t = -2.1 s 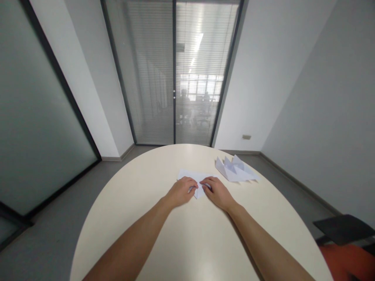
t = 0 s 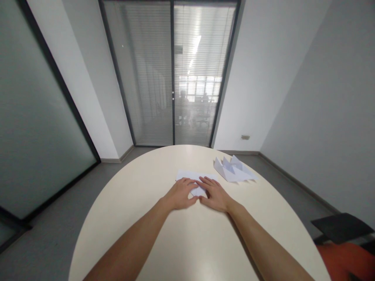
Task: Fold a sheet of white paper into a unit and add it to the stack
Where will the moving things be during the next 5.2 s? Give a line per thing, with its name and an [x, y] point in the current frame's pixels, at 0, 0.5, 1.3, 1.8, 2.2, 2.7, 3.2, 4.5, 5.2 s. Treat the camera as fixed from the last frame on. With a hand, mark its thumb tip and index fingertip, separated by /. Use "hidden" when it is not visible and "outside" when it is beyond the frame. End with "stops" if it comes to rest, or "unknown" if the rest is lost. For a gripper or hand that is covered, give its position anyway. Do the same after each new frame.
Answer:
folded white paper sheet: [197, 181] [197, 179] [197, 177] [198, 174] [197, 174] [195, 173] [194, 180] stops
left hand: [198, 197]/[200, 187] [196, 187]/[196, 185] [189, 179]/[190, 178] [185, 176]/[185, 172] [182, 177]/[184, 172] [179, 173]/[178, 168] [179, 177]/[180, 171] [192, 187]/[187, 184] [191, 188]/[189, 185]
right hand: [201, 198]/[196, 181] [202, 186]/[197, 183] [207, 182]/[203, 180] [211, 176]/[209, 171] [212, 177]/[210, 170] [212, 177]/[212, 170] [212, 179]/[211, 174] [202, 186]/[205, 185] [202, 189]/[202, 182]

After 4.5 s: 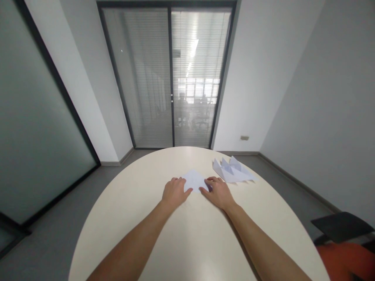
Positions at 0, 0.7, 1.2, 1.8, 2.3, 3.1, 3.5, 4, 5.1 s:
left hand: [191, 189]/[186, 186] [190, 190]/[189, 187] [190, 190]/[188, 186] [187, 187]/[186, 186] [185, 181]/[183, 184] [178, 182]/[182, 179] [177, 181]/[181, 180] [185, 185]/[182, 182] [179, 182]/[183, 181]
right hand: [201, 188]/[204, 186] [201, 191]/[201, 183] [202, 190]/[201, 183] [202, 189]/[201, 183] [202, 190]/[201, 183] [211, 184]/[208, 179] [211, 183]/[210, 185] [204, 186]/[207, 185] [209, 184]/[207, 184]

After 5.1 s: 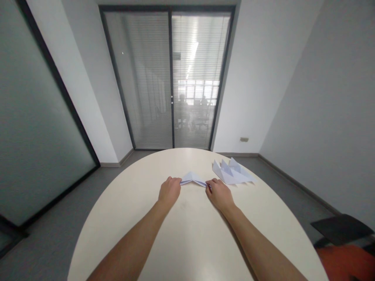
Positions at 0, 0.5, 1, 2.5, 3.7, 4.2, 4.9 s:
left hand: [177, 183]/[182, 182] [178, 179]/[179, 180] [176, 178]/[178, 177] [180, 179]/[182, 175] [180, 178]/[181, 179] [187, 182]/[188, 181] [190, 184]/[194, 180]
right hand: [207, 185]/[206, 185] [210, 181]/[209, 182] [210, 181]/[207, 179] [207, 182]/[204, 178] [210, 181]/[206, 174] [201, 187]/[196, 174] [200, 190]/[191, 179]

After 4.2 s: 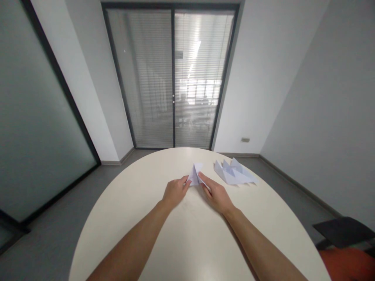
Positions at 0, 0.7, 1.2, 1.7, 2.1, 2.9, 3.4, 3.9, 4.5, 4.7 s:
folded white paper sheet: [196, 176] [196, 177] [195, 186] stops
left hand: [190, 182]/[190, 180] [192, 183]/[197, 179] [189, 185]/[198, 178] [192, 191]/[197, 186] [193, 189]/[197, 186] [193, 187]/[195, 187] [194, 189]/[195, 188] stops
right hand: [203, 186]/[198, 174] [203, 189]/[194, 178] [203, 193]/[193, 187] [202, 192]/[195, 184] [197, 195]/[193, 184] [199, 190]/[194, 187] [200, 190]/[196, 186] [201, 192]/[195, 186] stops

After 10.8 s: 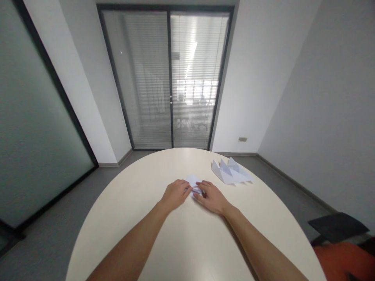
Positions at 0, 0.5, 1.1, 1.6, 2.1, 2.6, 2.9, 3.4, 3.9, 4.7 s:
folded white paper sheet: [193, 186] [193, 187] [193, 188] [193, 188] [193, 190] [193, 188] [192, 188] [192, 186] [191, 182] [189, 175]
left hand: [191, 188]/[191, 188] [189, 187]/[189, 189] [188, 185]/[188, 186] [186, 183]/[187, 187] [186, 184]/[187, 185] [182, 178]/[183, 177] [181, 177]/[183, 176] [180, 177]/[182, 175] [182, 176]/[183, 168] [181, 175]/[182, 169]
right hand: [195, 195]/[194, 189] [198, 189]/[194, 191] [199, 186]/[199, 192] [201, 186]/[198, 190] [202, 187]/[197, 185] [203, 183]/[200, 178] [203, 184]/[201, 178] [204, 184]/[200, 179] [203, 184]/[197, 175] [203, 187]/[198, 170]

